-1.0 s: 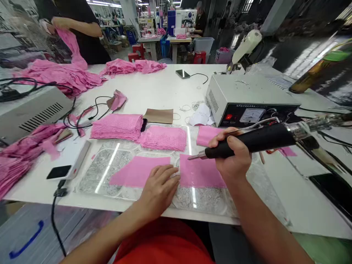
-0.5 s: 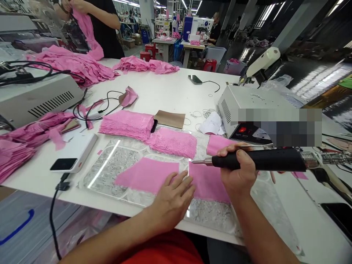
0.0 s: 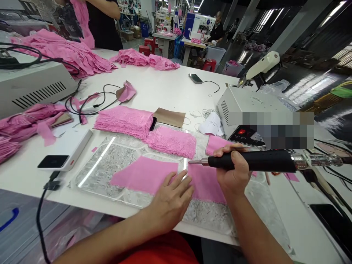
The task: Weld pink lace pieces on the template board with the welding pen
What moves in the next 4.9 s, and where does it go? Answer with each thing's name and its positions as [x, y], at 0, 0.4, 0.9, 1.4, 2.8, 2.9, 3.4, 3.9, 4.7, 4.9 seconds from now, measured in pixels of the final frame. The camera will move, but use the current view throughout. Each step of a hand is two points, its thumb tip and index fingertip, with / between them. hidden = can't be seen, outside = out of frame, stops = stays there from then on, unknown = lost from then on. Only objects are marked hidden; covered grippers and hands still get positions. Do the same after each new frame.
black welding pen: [267, 161] [268, 160] [276, 165] [267, 164] [302, 161] [299, 162] [292, 163] [306, 163] [315, 176] [312, 175]
left hand: [189, 195]/[195, 188] [188, 196]/[194, 189] [189, 209]/[195, 202] [188, 210]/[195, 200] [199, 197]/[201, 185] [201, 193]/[200, 178] [199, 189]/[197, 174] [196, 186]/[196, 173] stops
right hand: [231, 152]/[233, 149] [228, 151]/[231, 152] [239, 159]/[239, 156] [233, 159]/[233, 156] [257, 154]/[258, 154] [256, 153]/[255, 153] [248, 154]/[248, 153] [259, 153]/[261, 152] [270, 164]/[270, 162] [267, 162]/[268, 162]

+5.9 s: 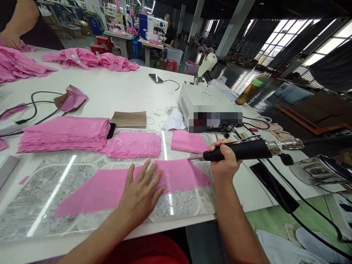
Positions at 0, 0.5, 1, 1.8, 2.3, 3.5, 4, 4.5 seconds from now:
black welding pen: [249, 150] [273, 152] [269, 149] [298, 162] [298, 161] outside [330, 247] outside
layered pink lace panel: [184, 175] [184, 175] [184, 175] [184, 175] [184, 175] [184, 175] [184, 175] [167, 169]
left hand: [161, 184]/[163, 173] [161, 184]/[163, 172] [161, 184]/[163, 172] [160, 184]/[162, 172] [159, 184]/[162, 171] [164, 191]/[173, 183] [212, 183]/[208, 188] [151, 148]/[153, 150]
right hand: [221, 146]/[223, 146] [231, 146]/[231, 146] [227, 146]/[227, 146] [243, 157]/[242, 155] [238, 154]/[238, 155] [271, 171]/[271, 168] unknown

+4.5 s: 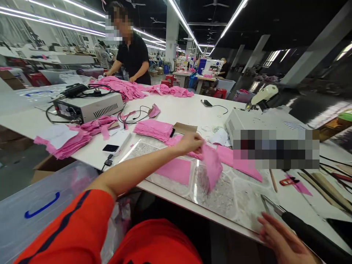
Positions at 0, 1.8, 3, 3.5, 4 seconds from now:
layered pink lace panel: [174, 170] [170, 162] hidden hidden hidden
left hand: [204, 144]/[205, 146] [148, 151]/[148, 153] [168, 141]/[170, 142] [176, 140]/[174, 138] [163, 150]/[166, 146]

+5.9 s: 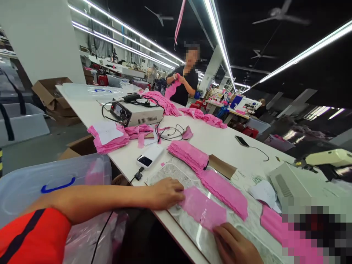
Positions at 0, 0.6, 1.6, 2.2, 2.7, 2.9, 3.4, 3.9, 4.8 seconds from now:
sheer pink lace piece: [202, 208] [200, 196] [188, 193] [206, 201] [207, 205] [207, 204] [208, 205] [208, 207] [196, 204]
left hand: [178, 197]/[182, 198] [195, 216]/[197, 219] [174, 194]/[177, 193] [168, 194]/[170, 195] [177, 192]/[165, 194] [181, 192]/[171, 195] [177, 191]/[173, 195] [179, 192]/[175, 194] [175, 191]/[175, 194]
right hand: [219, 232]/[212, 227] [206, 214]/[201, 215] [188, 200]/[183, 201] [174, 195]/[173, 197] [181, 193]/[178, 196] [181, 195]/[177, 196] [178, 197]/[178, 201] [179, 194]/[178, 200] [181, 196]/[180, 201]

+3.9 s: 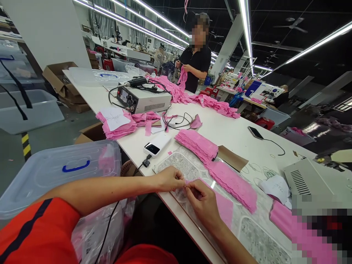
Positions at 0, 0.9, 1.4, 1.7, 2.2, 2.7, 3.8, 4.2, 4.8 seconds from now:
sheer pink lace piece: [216, 202] [203, 198] [208, 195] [208, 190] [209, 190] [209, 190] [219, 206] [215, 204] [211, 199]
left hand: [186, 185]/[183, 187] [183, 184]/[182, 186] [195, 202]/[196, 207] [203, 209]/[202, 212] [200, 208]/[200, 211] [205, 207]/[202, 209] [201, 198]/[207, 193] [195, 186]/[204, 177] [216, 170]/[215, 165]
right hand: [186, 187]/[186, 193] [189, 190]/[188, 194] [213, 208]/[208, 210] [211, 209]/[207, 212] [208, 209]/[203, 212] [207, 206]/[206, 212] [230, 210]/[220, 208] [234, 205]/[226, 192] [241, 192]/[234, 186]

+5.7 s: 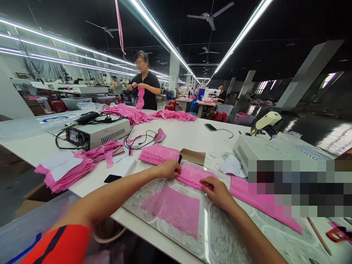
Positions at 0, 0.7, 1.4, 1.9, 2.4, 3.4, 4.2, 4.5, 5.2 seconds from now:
sheer pink lace piece: [194, 175] [193, 175] [193, 165] [247, 191] [253, 236] [241, 242] [241, 242] hidden hidden
plain pink fabric piece: hidden hidden hidden hidden [265, 193] [252, 189] [255, 224] [258, 240] [259, 240]
left hand: [182, 177]/[182, 173] [183, 173]/[183, 168] [193, 173]/[189, 172] [223, 199]/[225, 197] [229, 233]/[238, 223] [243, 186]/[240, 182] [234, 211]/[234, 215] [228, 232]/[232, 244] [228, 231]/[225, 241]
right hand: [203, 185]/[198, 183] [202, 185]/[199, 182] [197, 163]/[194, 161] [268, 194]/[266, 201] outside [264, 193]/[258, 193] [279, 237]/[268, 235] outside/[273, 263] outside

